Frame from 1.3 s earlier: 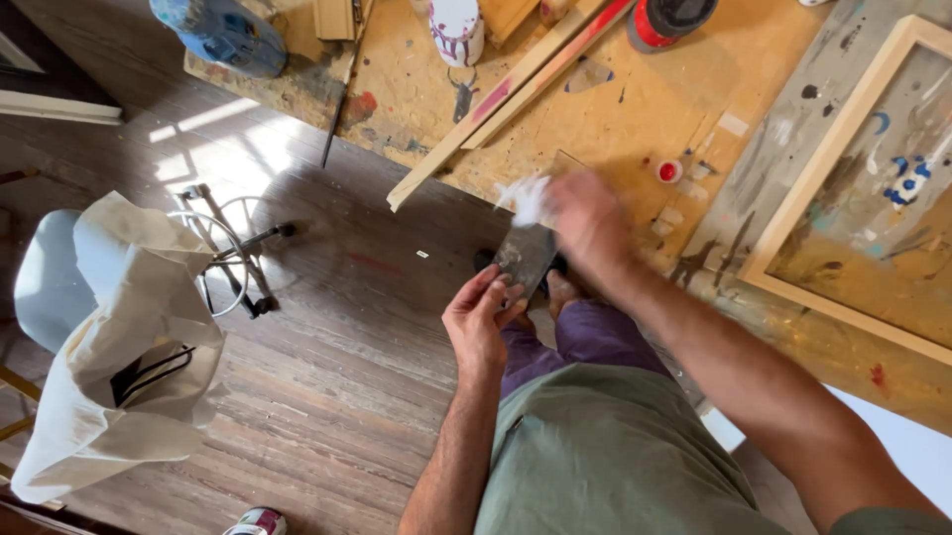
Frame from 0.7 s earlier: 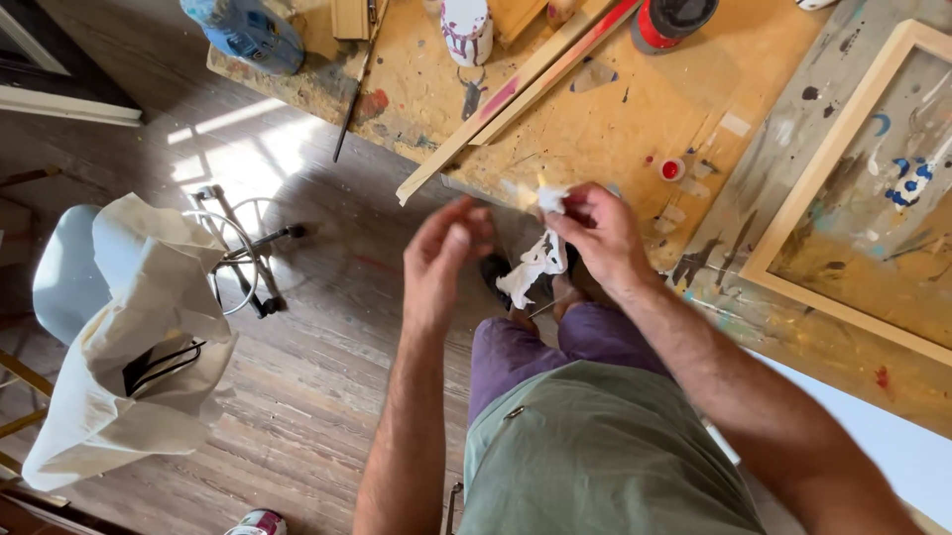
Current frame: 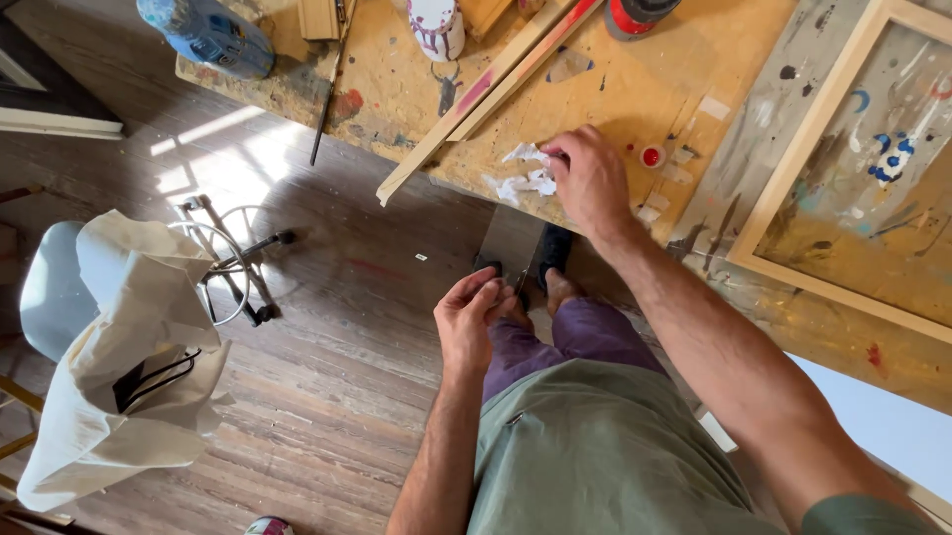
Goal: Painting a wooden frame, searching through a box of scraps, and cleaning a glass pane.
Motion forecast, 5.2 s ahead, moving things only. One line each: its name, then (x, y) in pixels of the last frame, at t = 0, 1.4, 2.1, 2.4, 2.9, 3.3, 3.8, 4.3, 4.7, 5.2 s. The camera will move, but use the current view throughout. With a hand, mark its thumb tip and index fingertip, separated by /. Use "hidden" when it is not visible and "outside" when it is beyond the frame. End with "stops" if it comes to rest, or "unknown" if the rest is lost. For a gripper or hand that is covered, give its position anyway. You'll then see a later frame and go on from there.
crumpled white paper towel: (528, 171) (526, 227) (529, 218) (537, 216) (533, 259) (522, 196) (532, 203) (500, 251) (587, 327) (551, 170)
left hand: (494, 286)/(493, 272) (504, 285)/(499, 276) (506, 287)/(499, 276) (507, 287)/(499, 276) (507, 286)/(500, 274) (495, 288)/(497, 272) (432, 296)/(485, 268) (444, 295)/(481, 275) (509, 288)/(509, 270) (495, 303)/(445, 264)
right hand: (546, 164)/(545, 152) (539, 238)/(545, 237) (549, 226)/(549, 223) (550, 218)/(552, 217) (523, 250)/(515, 250) (538, 183)/(536, 177) (540, 178)/(530, 166) (511, 259)/(502, 255) (587, 336)/(577, 325) (552, 163)/(544, 144)

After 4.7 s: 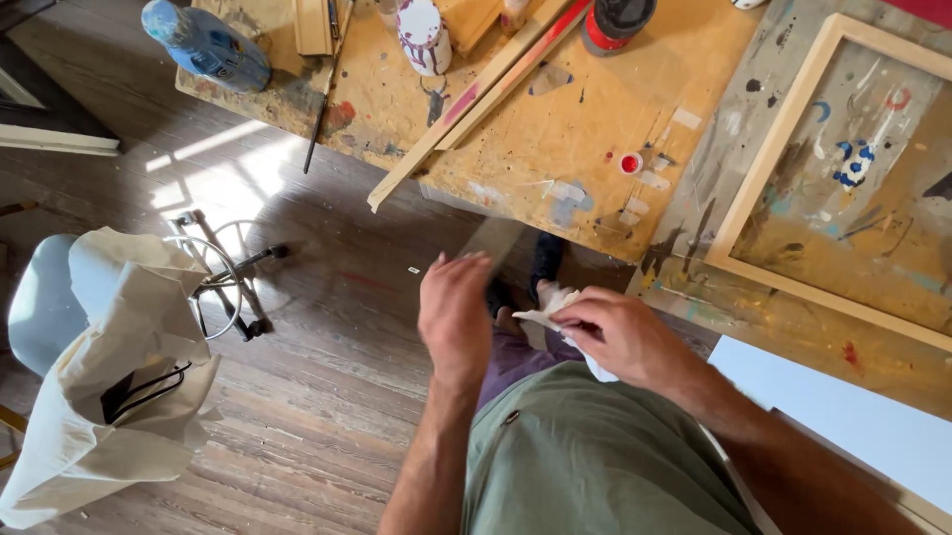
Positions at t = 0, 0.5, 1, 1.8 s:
crumpled white paper towel: (568, 324) (533, 175) (501, 218) (552, 161)
left hand: (492, 284)/(492, 267) (480, 303)/(432, 265) (434, 289)/(458, 268) (451, 304)/(446, 291)
right hand: (568, 333)/(559, 323) (534, 169)/(526, 151) (496, 209)/(497, 212) (563, 181)/(565, 149)

